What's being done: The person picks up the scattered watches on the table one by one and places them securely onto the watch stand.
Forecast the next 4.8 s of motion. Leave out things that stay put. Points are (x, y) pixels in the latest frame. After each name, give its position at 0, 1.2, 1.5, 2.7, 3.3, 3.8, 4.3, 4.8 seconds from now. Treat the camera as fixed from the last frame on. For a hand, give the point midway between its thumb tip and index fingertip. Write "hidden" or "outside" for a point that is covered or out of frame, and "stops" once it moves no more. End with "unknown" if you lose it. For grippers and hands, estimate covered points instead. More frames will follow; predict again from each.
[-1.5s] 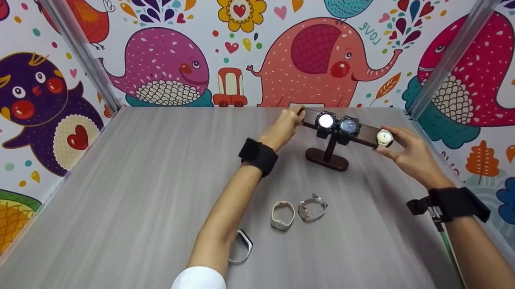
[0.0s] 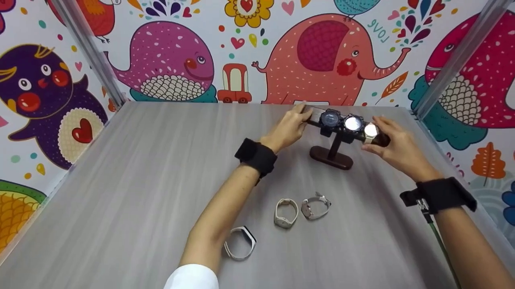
gray fitness band with black screen: (240, 243) (240, 243) (240, 243) (252, 232) (268, 219) (284, 214) (285, 215) (289, 201)
left hand: (309, 118) (259, 198) (255, 223) (252, 245) (269, 224) (285, 219) (287, 219) (291, 205)
right hand: (366, 135) (297, 205) (274, 232) (260, 260) (276, 226) (285, 218) (287, 219) (291, 205)

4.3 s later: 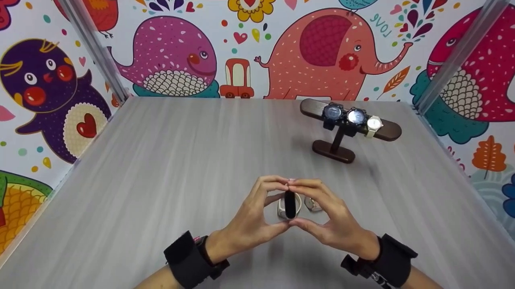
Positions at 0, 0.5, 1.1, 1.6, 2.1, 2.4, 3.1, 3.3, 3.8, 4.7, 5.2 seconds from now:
gray fitness band with black screen: (290, 204) (294, 190) (295, 142) (289, 111) (302, 103) (304, 105) (309, 106) (316, 108) stops
left hand: (291, 208) (295, 196) (298, 149) (291, 117) (304, 110) (308, 112) (313, 114) (318, 114) (322, 115) (293, 130) (299, 176)
right hand: (291, 209) (295, 195) (338, 144) (383, 129) (386, 131) (385, 133) (385, 133) (385, 132) (385, 133) (380, 131) (348, 143)

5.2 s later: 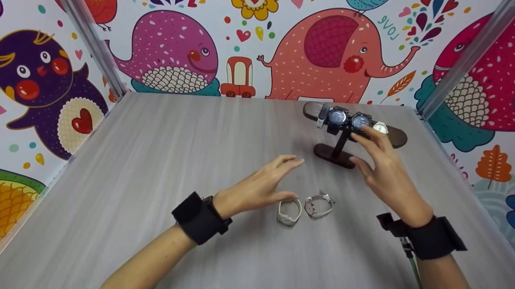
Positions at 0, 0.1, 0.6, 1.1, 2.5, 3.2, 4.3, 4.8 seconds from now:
cream watch with round white dial: (289, 211) (289, 211) (289, 211) (287, 215) (295, 175) (296, 174) (294, 138) (292, 109)
left hand: (300, 183) (298, 190) (290, 220) (283, 233) (291, 183) (295, 177) (296, 143) (294, 116)
right hand: (352, 150) (343, 156) (296, 206) (288, 215) (290, 180) (288, 180) (325, 153) (390, 137)

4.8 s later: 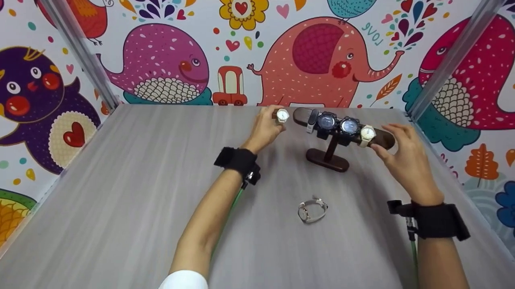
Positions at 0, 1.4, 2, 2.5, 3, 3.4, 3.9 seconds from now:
cream watch with round white dial: (282, 116) (297, 113) (302, 114) stops
left hand: (285, 122) (298, 116) (303, 116) (304, 115) (310, 150) (312, 207) (305, 213)
right hand: (378, 140) (377, 143) (377, 143) (377, 143) (378, 139) (374, 135) (362, 140)

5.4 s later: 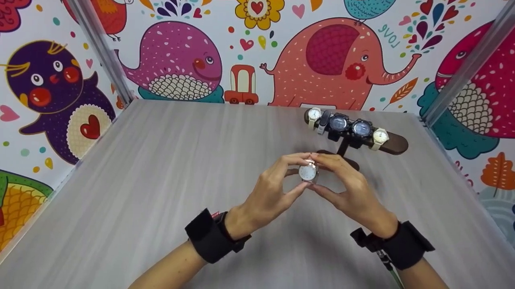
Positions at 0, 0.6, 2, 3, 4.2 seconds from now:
silver watch with white strap: (308, 172) (313, 172) (418, 129) (399, 140) (401, 143)
left hand: (307, 178) (313, 176) (308, 128) (315, 122) (314, 120)
right hand: (310, 175) (313, 177) (416, 135) (402, 144) (393, 146)

